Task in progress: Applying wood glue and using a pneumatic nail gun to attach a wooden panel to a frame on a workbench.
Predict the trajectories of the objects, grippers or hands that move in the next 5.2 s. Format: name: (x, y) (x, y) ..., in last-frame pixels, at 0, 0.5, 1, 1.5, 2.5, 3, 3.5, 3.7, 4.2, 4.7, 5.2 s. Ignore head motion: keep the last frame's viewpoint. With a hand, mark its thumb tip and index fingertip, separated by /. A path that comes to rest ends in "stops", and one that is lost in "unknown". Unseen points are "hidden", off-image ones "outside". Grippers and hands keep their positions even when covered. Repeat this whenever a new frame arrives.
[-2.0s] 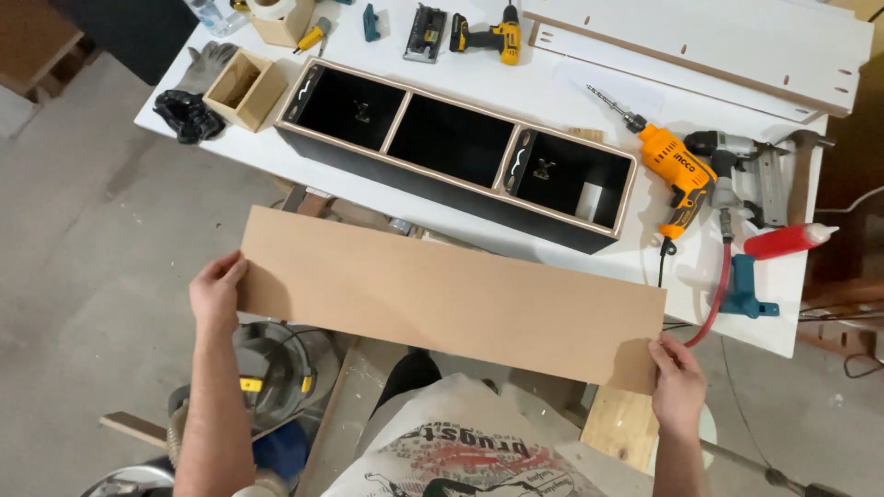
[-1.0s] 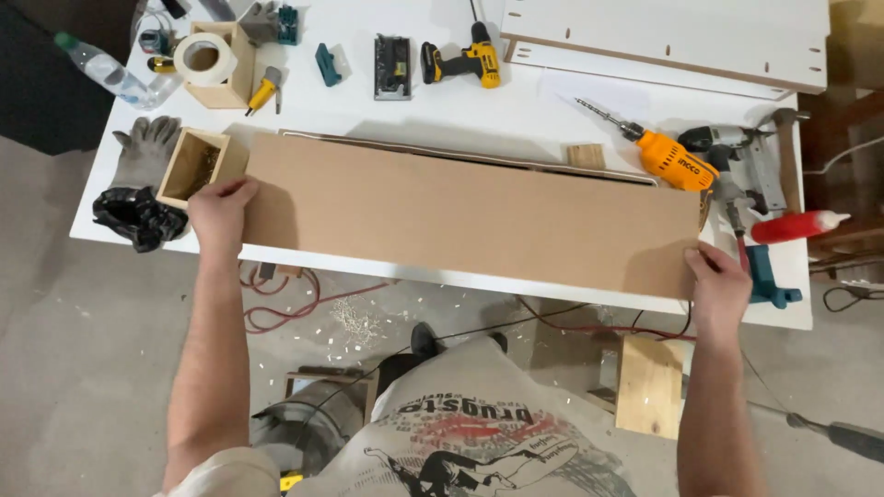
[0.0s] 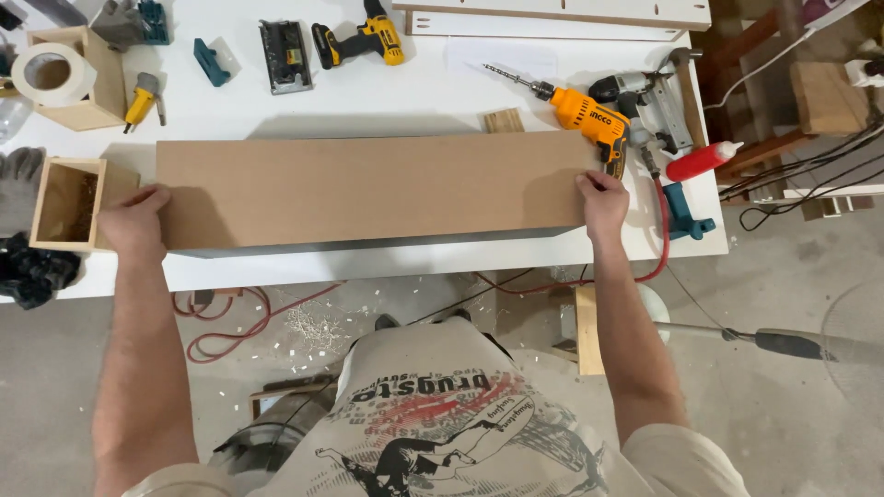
left hand: (169, 192)/(159, 189) (171, 192)/(162, 188) (174, 192)/(164, 190) (171, 233)/(164, 231) (178, 259)/(162, 241) (176, 258)/(157, 241) (178, 259)/(162, 248) (176, 259)/(161, 247) (177, 257)/(161, 244) (185, 257)/(155, 242) (186, 257)/(157, 242)
right hand: (581, 175)/(586, 173) (577, 176)/(581, 174) (575, 179)/(579, 176) (586, 219)/(585, 209) (576, 233)/(582, 220) (577, 233)/(585, 219) (579, 235)/(587, 221) (579, 235)/(586, 222) (580, 235)/(589, 221) stops

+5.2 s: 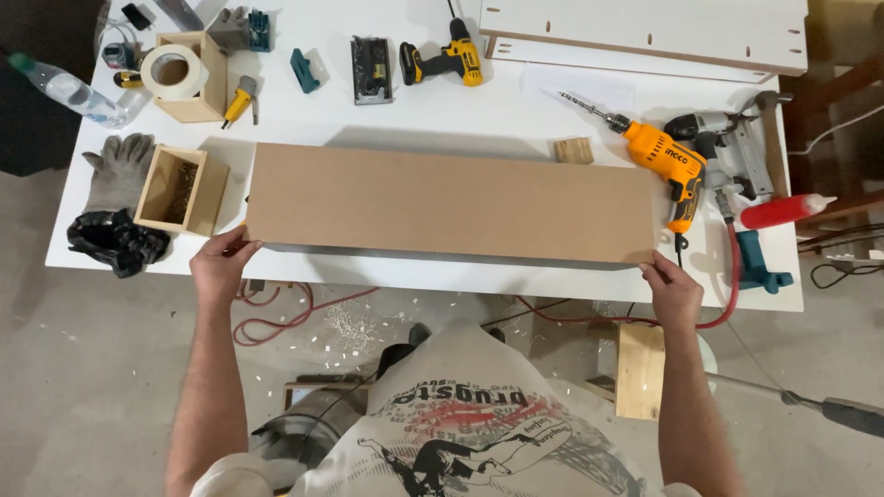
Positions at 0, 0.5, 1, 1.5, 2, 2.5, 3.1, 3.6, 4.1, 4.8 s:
long brown MDF panel: (452, 204) (445, 201) (442, 201) (434, 207) (435, 211) (437, 212) (417, 219) (413, 210) stops
gray and black pneumatic nail gun: (721, 142) (721, 142) (721, 142) (721, 142) (721, 142) (721, 142) (721, 142) (726, 132) (790, 111) outside
left hand: (261, 245)/(237, 228) (280, 156)/(269, 141) (295, 154)/(288, 144) (243, 228)/(233, 221) (253, 246)/(240, 231) (253, 246)/(239, 233) (268, 245)/(266, 254) (349, 333)/(330, 346) (358, 333)/(336, 339) (355, 326)/(340, 321)
right hand: (644, 265)/(658, 252) (619, 186)/(624, 172) (592, 178)/(595, 164) (642, 262)/(651, 247) (646, 267)/(654, 258) (645, 268)/(653, 258) (725, 184)/(715, 192) (705, 147)/(716, 148) (769, 137)/(764, 139) (839, 262)/outside

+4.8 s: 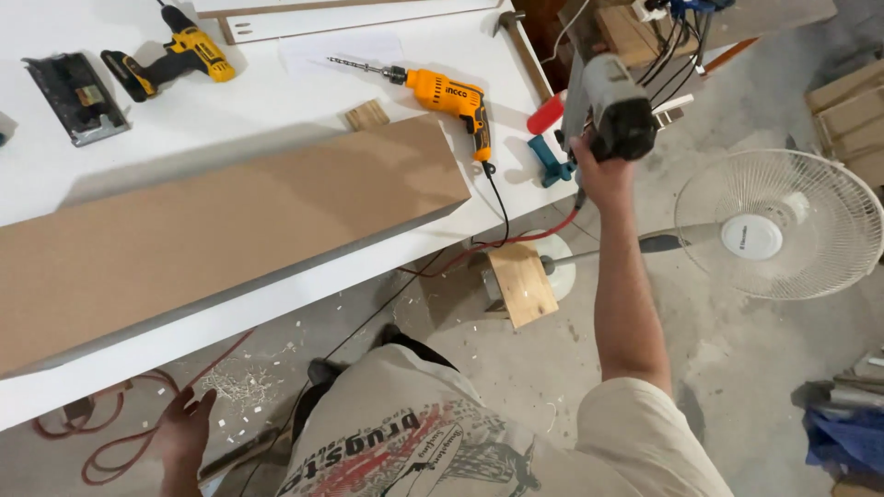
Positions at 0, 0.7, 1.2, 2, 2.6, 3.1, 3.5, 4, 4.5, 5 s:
gray and black pneumatic nail gun: (608, 110) (643, 228) (592, 218) (500, 239) (522, 230) (531, 229) (541, 230) (560, 229) (554, 227) (528, 227)
left hand: (212, 390)/(194, 393) (410, 311)/(404, 307) (492, 270)/(484, 272) (497, 248)/(489, 237) (499, 240)/(497, 245) (501, 248)/(500, 253) (496, 253)/(497, 255) (516, 246)/(516, 247) (518, 245)/(515, 248) (503, 246)/(498, 247)
right hand: (577, 140)/(602, 116) (616, 228)/(612, 235) (595, 204)/(599, 221) (493, 237)/(491, 234) (503, 232)/(502, 233) (516, 225)/(518, 224) (528, 228)/(528, 227) (543, 227)/(551, 229) (542, 224)/(546, 227) (509, 228)/(508, 235)

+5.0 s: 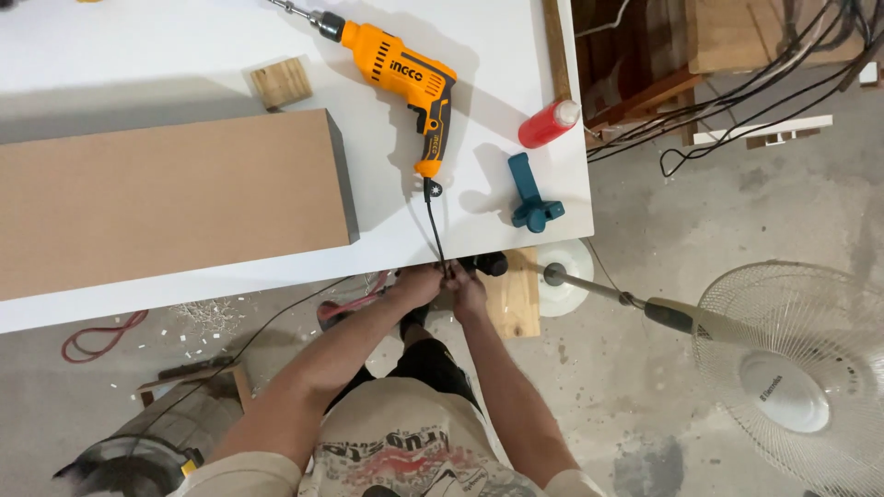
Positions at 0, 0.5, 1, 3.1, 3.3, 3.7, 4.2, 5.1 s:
gray and black pneumatic nail gun: (481, 265) (408, 270) (319, 348) hidden outside outside outside outside
left hand: (441, 280)/(438, 277) (398, 284)/(398, 261) (323, 379)/(313, 364) outside outside outside outside outside
right hand: (456, 260)/(457, 265) (481, 261)/(480, 252) (281, 383)/(308, 391) unknown

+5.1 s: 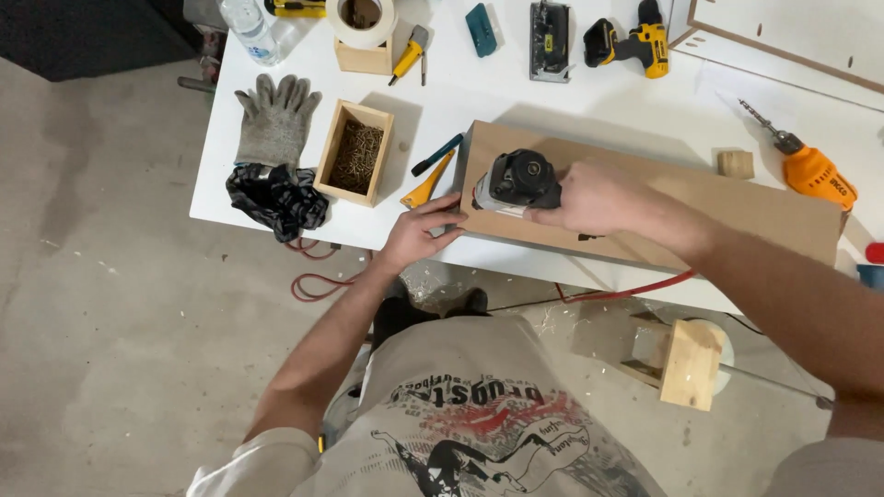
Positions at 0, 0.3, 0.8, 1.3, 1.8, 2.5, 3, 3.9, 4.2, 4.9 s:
gray and black pneumatic nail gun: (522, 186) (513, 182) (509, 184) (502, 188) (504, 186) (611, 160) (609, 147) (523, 96) (518, 98) (532, 109)
left hand: (462, 231)/(466, 217) (462, 230)/(464, 219) (462, 230)/(465, 220) (463, 229)/(465, 221) (463, 229)/(465, 220) (467, 156)/(453, 138) (484, 149)/(469, 138) (481, 160)/(468, 153) (480, 160)/(463, 150) (478, 175)/(453, 161)
right hand: (523, 214)/(570, 219) (514, 213)/(563, 218) (509, 212)/(564, 219) (511, 213)/(546, 213) (514, 209)/(546, 209) (597, 189)/(632, 191) (594, 181)/(632, 189) (524, 131)/(559, 132) (521, 129)/(558, 131) (530, 144)/(569, 147)

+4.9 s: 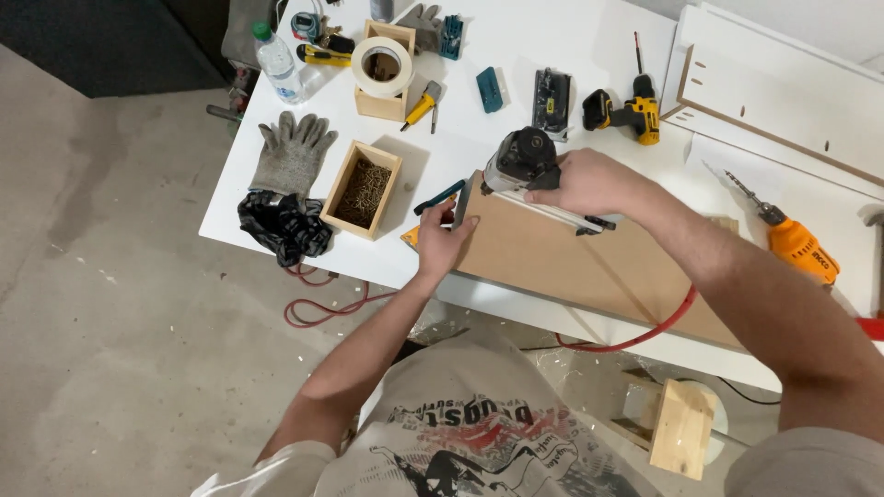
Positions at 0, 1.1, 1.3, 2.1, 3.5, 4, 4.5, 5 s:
gray and black pneumatic nail gun: (526, 166) (505, 189) (504, 188) (782, 453) outside outside outside outside
left hand: (475, 220)/(453, 205) (471, 235)/(450, 221) (471, 236)/(449, 221) (519, 270)/(517, 257) (648, 245)/(646, 225) (791, 366)/(802, 346) (788, 365)/(796, 349) (785, 365)/(790, 346)
right hand: (522, 197)/(559, 203) (505, 218)/(536, 201) (508, 216)/(537, 206) (746, 448)/(727, 478) outside outside outside outside

